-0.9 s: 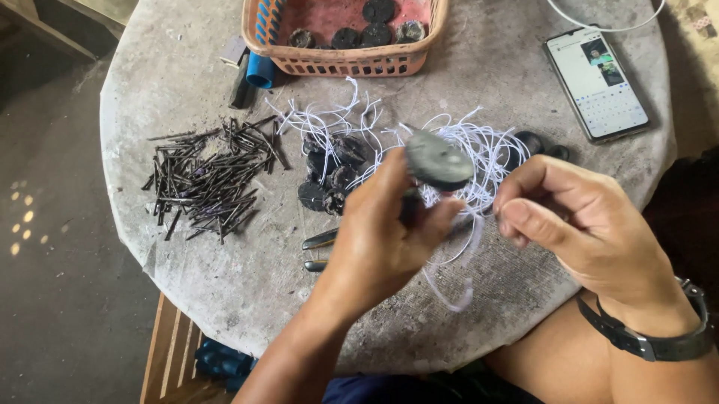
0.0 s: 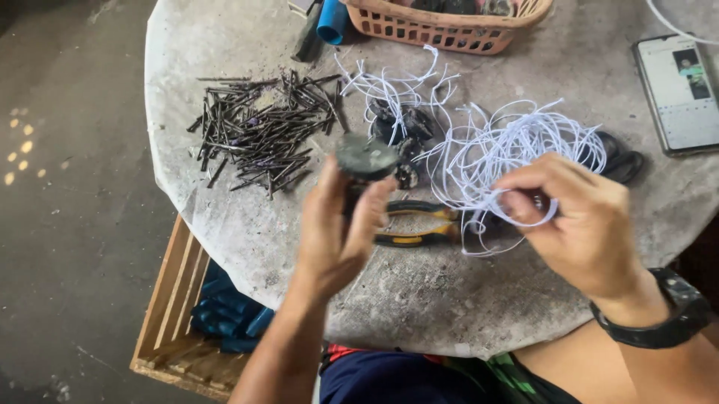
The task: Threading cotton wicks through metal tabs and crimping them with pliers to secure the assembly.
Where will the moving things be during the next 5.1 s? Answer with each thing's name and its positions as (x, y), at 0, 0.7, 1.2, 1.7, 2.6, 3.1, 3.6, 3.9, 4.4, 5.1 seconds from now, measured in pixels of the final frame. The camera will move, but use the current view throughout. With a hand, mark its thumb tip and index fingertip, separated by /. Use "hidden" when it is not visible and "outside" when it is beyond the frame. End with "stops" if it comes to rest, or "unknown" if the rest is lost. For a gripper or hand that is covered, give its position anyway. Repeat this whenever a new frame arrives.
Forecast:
dark round disc tab: (366, 157) (340, 173) (340, 173) (340, 173) (340, 173) (340, 173) (340, 173) (340, 173) (340, 173) (524, 164)
black-handled threading awl: (352, 202) (299, 212) (299, 212) (299, 212) (299, 212) (299, 212) (299, 212) (299, 212) (299, 212) hidden
white cotton wick: (524, 219) (623, 243) (685, 259) (648, 224) (709, 213) outside outside (667, 87) (491, 200) (626, 177)
left hand: (385, 189)/(387, 167) (580, 233)/(571, 196) (629, 214)/(626, 204) (622, 216)/(629, 211) (561, 199)/(553, 202) (469, 167)/(468, 178) (405, 142)/(405, 150) (410, 144)/(410, 146) (465, 212)/(461, 194) (498, 173)/(504, 166)
right hand: (502, 192)/(500, 195) (622, 187)/(610, 181) (707, 233)/(708, 205) (671, 220)/(669, 216) outside unknown

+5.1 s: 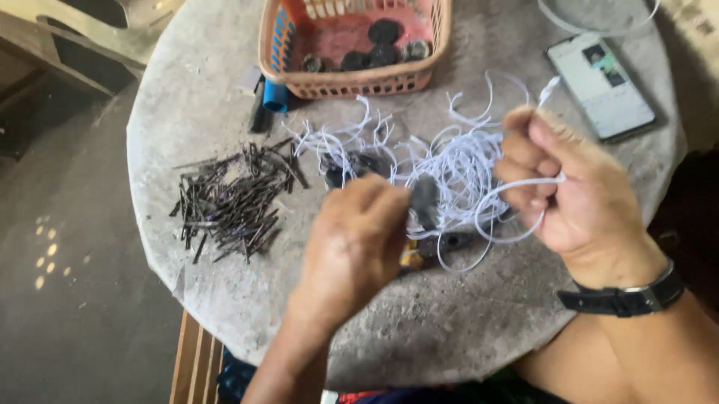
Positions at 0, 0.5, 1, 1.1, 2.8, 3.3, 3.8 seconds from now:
dark round disc tab: (425, 202) (467, 230) (423, 222) (420, 210) hidden hidden (494, 162)
black-handled threading awl: hidden hidden (394, 245) (391, 235) hidden (161, 258) (214, 181)
white cotton wick: (511, 196) (508, 191) (502, 170) (517, 170) hidden hidden (494, 176)
left hand: (400, 216)/(403, 209) (461, 225)/(457, 224) (418, 220)/(402, 227) (414, 213)/(405, 218) (419, 245)/(440, 245) (222, 207)/(219, 207) (221, 188)/(216, 190)
right hand: (534, 127)/(512, 131) (512, 126)/(489, 132) (557, 114)/(545, 109) (599, 109)/(592, 100) unknown

